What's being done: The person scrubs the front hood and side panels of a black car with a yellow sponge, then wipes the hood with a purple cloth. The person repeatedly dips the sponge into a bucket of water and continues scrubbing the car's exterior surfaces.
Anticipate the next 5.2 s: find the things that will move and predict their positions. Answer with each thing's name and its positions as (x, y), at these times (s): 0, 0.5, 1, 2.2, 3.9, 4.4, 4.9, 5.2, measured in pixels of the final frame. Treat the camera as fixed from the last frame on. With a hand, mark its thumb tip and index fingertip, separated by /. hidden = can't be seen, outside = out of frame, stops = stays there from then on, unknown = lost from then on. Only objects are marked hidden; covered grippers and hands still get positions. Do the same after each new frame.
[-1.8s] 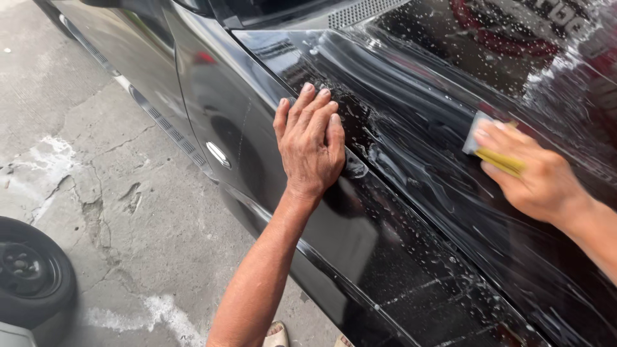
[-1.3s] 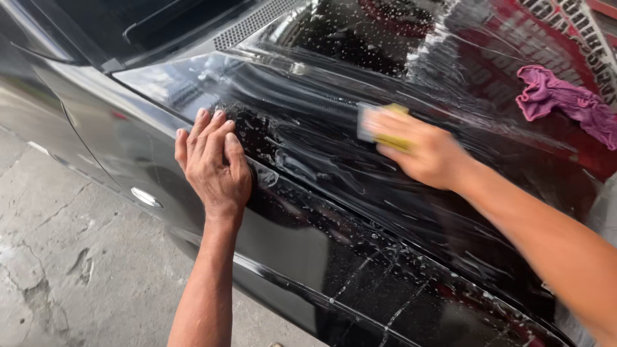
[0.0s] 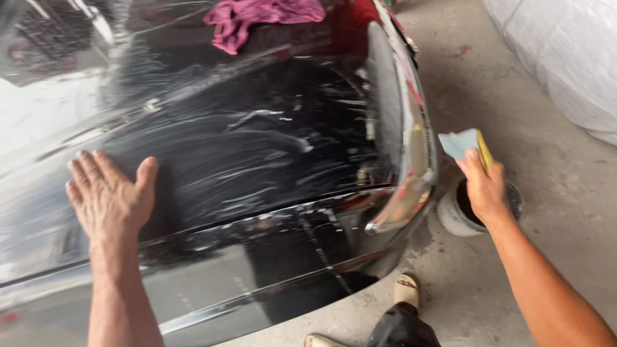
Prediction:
gray and yellow folded sandpaper pad: (467, 147) (546, 257) outside (471, 236) hidden hidden (489, 200) (421, 129)
left hand: (153, 159)/(93, 149) (372, 115)/(337, 96) (420, 119)/(392, 96) (464, 233)/(457, 231) unknown
right hand: (469, 153)/(459, 139) (541, 257)/(546, 259) outside (473, 236)/(461, 229) (460, 249)/(455, 244) unknown

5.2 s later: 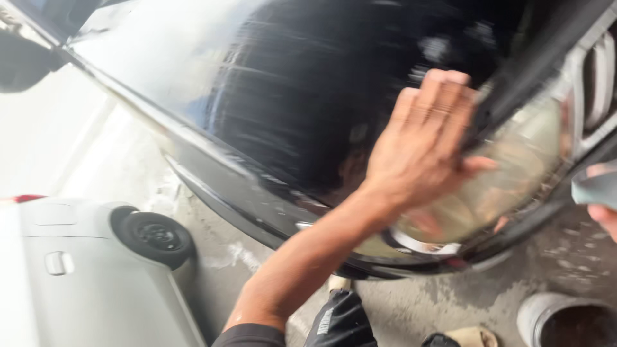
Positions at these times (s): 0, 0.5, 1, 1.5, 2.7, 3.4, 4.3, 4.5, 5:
gray and yellow folded sandpaper pad: (596, 189) outside (356, 108) (161, 30) (107, 10) (181, 44) (138, 26) (175, 33) (151, 38)
left hand: (482, 166)/(458, 93) (339, 67)/(316, 3) (138, 66)/(124, 48) (139, 76)/(131, 58) (131, 41)/(111, 20) (134, 35)/(121, 24) (117, 42)/(122, 27) (115, 48)/(121, 33) (107, 47)/(115, 31)
right hand: (592, 180)/(568, 172) outside (353, 146)/(337, 92) (168, 56)/(163, 28) (101, 17)/(110, 12) (199, 72)/(174, 61) (160, 63)/(141, 59) (196, 80)/(175, 73) (173, 77)/(152, 72)

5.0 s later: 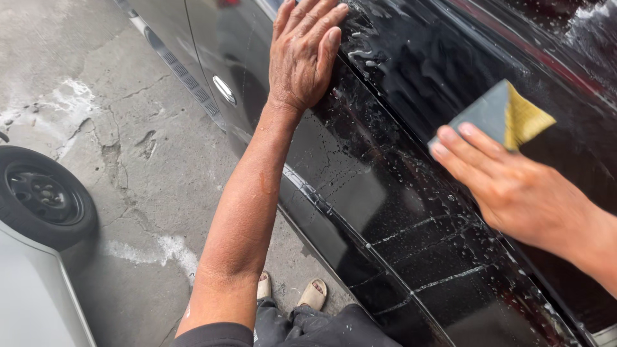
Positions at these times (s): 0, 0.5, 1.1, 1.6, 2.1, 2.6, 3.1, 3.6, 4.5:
gray and yellow folded sandpaper pad: (495, 121) (495, 120) (451, 113) (406, 42) (384, 15) outside (406, 28) (416, 35) (388, 6)
left hand: (337, 27)/(345, 2) (335, 29)/(347, 9) (341, 26)/(348, 3) (341, 30)/(344, 3) (341, 26)/outside (321, 28)/(325, 2) (307, 33)/outside (310, 35)/outside (299, 31)/outside
right hand: (468, 172)/(436, 142) (480, 175)/(444, 148) (436, 147)/(432, 132) (402, 83)/(383, 60) (380, 65)/(358, 42) (355, 53)/(334, 24) (383, 78)/(358, 53) (395, 91)/(371, 65) (363, 53)/(337, 26)

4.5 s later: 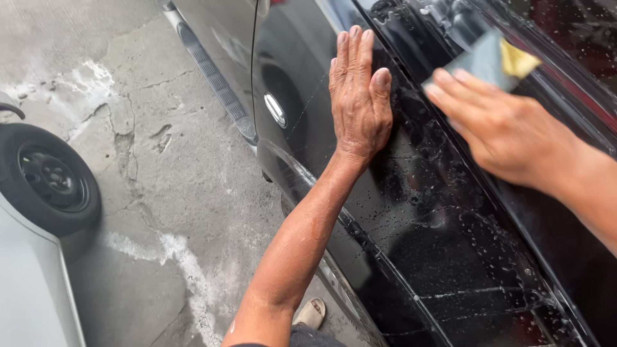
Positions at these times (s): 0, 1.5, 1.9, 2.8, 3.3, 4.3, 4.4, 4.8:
gray and yellow folded sandpaper pad: (490, 66) hidden hidden outside (450, 21) (504, 79) (489, 62) (484, 63)
left hand: (383, 73)/(366, 34) (390, 73)/(371, 40) (390, 76)/(372, 40) (393, 71)/(373, 42) (394, 66)/(374, 40) (396, 71)/(379, 32) (396, 71)/(379, 32) (393, 74)/(374, 36)

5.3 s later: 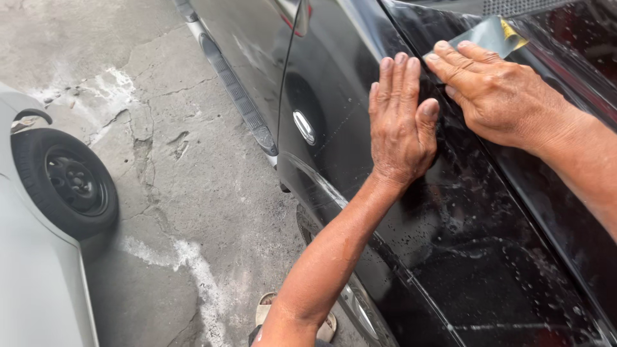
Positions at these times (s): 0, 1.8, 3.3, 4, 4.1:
gray and yellow folded sandpaper pad: (485, 41) hidden (536, 80) hidden hidden
left hand: (432, 100)/(413, 61) (428, 101)/(416, 62) (436, 102)/(433, 72) (430, 103)/(420, 68) (431, 107)/(422, 67)
right hand: (447, 76)/(429, 46) (459, 90)/(442, 63) (490, 120)/(473, 87) (428, 49)/(418, 35) (446, 68)/(435, 45)

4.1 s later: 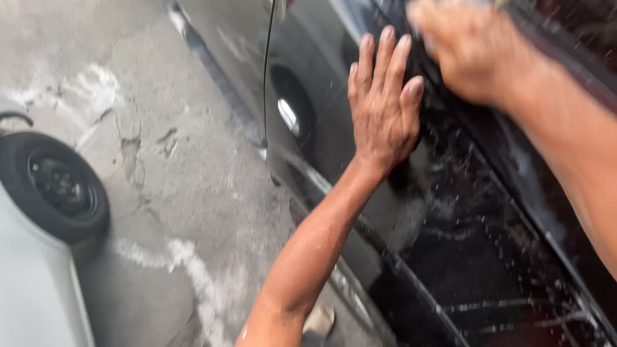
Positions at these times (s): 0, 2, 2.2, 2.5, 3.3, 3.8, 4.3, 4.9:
gray and yellow folded sandpaper pad: hidden hidden hidden hidden (607, 202) (544, 81) (612, 154) (493, 92)
left hand: (416, 83)/(406, 43) (445, 35)/outside (455, 67)/(431, 22) (461, 91)/(439, 47) (381, 42)/(390, 11) (401, 61)/(398, 13) (503, 183)/(589, 107) (446, 109)/(505, 77)

